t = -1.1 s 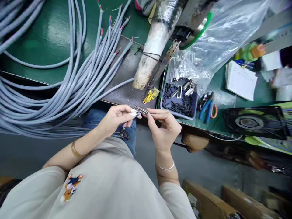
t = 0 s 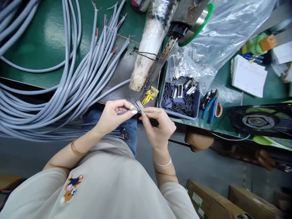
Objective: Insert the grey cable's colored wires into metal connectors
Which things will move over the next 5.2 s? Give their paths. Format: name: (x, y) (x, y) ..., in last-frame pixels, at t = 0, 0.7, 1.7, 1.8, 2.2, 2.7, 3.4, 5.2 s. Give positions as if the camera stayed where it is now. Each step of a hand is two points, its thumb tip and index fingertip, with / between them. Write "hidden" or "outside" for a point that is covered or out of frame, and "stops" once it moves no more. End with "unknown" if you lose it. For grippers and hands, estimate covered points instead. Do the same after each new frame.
grey cable with colored wires: (129, 111) (124, 108) (125, 104) (125, 104) (125, 106) (125, 104) (126, 108) (104, 134)
metal D-sub connector: (139, 106) (138, 99) (142, 97) (143, 96) (142, 98) (142, 97) (139, 101) (120, 127)
left hand: (139, 113)/(134, 111) (136, 107)/(135, 108) (138, 102)/(137, 104) (138, 102)/(137, 104) (138, 103)/(136, 105) (138, 102)/(137, 105) (137, 107)/(134, 108) (76, 74)/(72, 77)
right hand: (143, 114)/(142, 117) (143, 110)/(144, 112) (144, 107)/(144, 108) (144, 106)/(144, 107) (144, 106)/(144, 110) (142, 106)/(144, 108) (143, 109)/(145, 112) (169, 139)/(173, 142)

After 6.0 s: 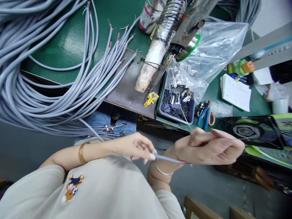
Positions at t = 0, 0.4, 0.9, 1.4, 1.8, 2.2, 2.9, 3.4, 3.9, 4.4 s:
grey cable with colored wires: (162, 158) (133, 118) (136, 123) (127, 109) (132, 116) (133, 116) (133, 113) (133, 113) stops
thin solder wire: (184, 113) (172, 112) (158, 104) (171, 111) (153, 101) (154, 101) (152, 102) (153, 102) (153, 104) (153, 104)
left hand: (160, 165)/(158, 160) (130, 123)/(131, 118) (145, 126)/(142, 123) (136, 110)/(133, 116) (139, 119)/(135, 118) (135, 117)/(136, 118) (142, 113)/(134, 117) (141, 113)/(135, 119) (141, 114)/(135, 120) (143, 115)/(135, 120)
right hand: (226, 137)/(205, 130) (187, 121)/(179, 118) (155, 115)/(152, 118) (180, 123)/(174, 122) (140, 115)/(137, 118) (141, 114)/(140, 118) (143, 112)/(141, 112) (146, 112)/(145, 108) (151, 113)/(145, 118) (140, 115)/(139, 116)

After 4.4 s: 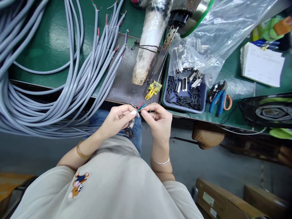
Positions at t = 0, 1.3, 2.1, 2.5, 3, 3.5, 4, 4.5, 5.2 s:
grey cable with colored wires: (134, 113) (133, 114) (131, 116) (130, 117) (131, 120) (133, 117) (134, 114) (133, 113) (130, 112)
left hand: (143, 113)/(136, 117) (140, 115)/(136, 119) (139, 117)/(139, 118) (140, 119)/(139, 119) (143, 124)/(135, 124) (143, 117)/(138, 120) (147, 113)/(136, 117) (142, 111)/(134, 115) (140, 111)/(131, 114)
right hand: (141, 111)/(140, 112) (140, 111)/(140, 112) (142, 115)/(141, 116) (143, 115)/(141, 114) (142, 115)/(141, 118) (142, 114)/(141, 118) (158, 106)/(151, 113) (142, 110)/(140, 117) (144, 113)/(142, 106)

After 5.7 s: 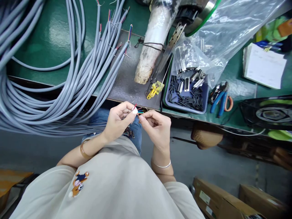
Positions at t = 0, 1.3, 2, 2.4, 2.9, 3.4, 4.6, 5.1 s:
grey cable with colored wires: (133, 113) (129, 123) (126, 111) (127, 124) (110, 128) (120, 119) (137, 101) (137, 100)
metal D-sub connector: hidden hidden (197, 100) (177, 114) (160, 110) (141, 115) (150, 97) (151, 95)
thin solder wire: hidden hidden hidden (177, 99) (151, 110) (134, 123) hidden hidden
left hand: (140, 111)/(135, 115) (145, 127)/(140, 130) (136, 109)/(129, 111) (134, 124)/(126, 125) (109, 128)/(109, 130) (128, 119)/(122, 118) (146, 100)/(142, 104) (145, 98)/(142, 103)
right hand: (140, 115)/(140, 121) (186, 85)/(186, 85) (198, 100)/(201, 105) (182, 116)/(189, 123) (156, 118)/(157, 118) (141, 126)/(139, 127) (155, 106)/(157, 109) (153, 105)/(154, 108)

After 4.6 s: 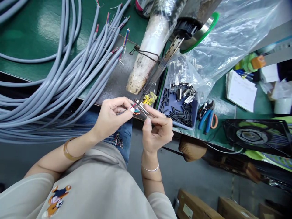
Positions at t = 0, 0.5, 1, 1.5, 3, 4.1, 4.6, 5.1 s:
right hand: (145, 118)/(147, 122) (143, 116)/(144, 120) (144, 117)/(146, 122) (142, 114)/(143, 118) (141, 113)/(142, 116) (141, 112)/(142, 115) (141, 113)/(142, 116) (140, 115)/(140, 121)

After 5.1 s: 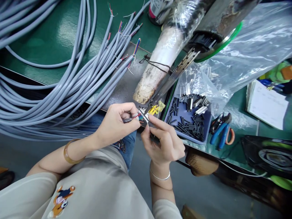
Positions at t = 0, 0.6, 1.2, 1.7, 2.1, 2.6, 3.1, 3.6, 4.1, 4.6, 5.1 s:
grey cable with colored wires: (130, 120) (131, 125) (130, 123) (132, 115) (132, 114) (133, 115) (133, 113) (133, 113) (133, 119) (129, 117) (130, 116)
metal D-sub connector: (144, 116) (144, 124) (142, 119) (144, 113) (144, 113) (144, 114) (143, 112) (144, 113) (144, 116) (142, 111) (144, 111)
left hand: (140, 121)/(133, 122) (139, 131)/(135, 129) (139, 128)/(133, 126) (140, 119)/(134, 118) (141, 118)/(134, 117) (148, 122)/(136, 117) (146, 119)/(135, 116) (146, 120)/(136, 117) (149, 128)/(135, 121) (145, 121)/(134, 117) (149, 120)/(136, 116)
right hand: (146, 124)/(145, 131) (155, 130)/(154, 126) (151, 128)/(153, 129) (147, 124)/(149, 128) (146, 124)/(147, 129) (146, 123)/(147, 128) (144, 122)/(144, 126) (144, 125)/(144, 130) (149, 123)/(151, 127) (143, 121)/(144, 124) (143, 121)/(144, 124)

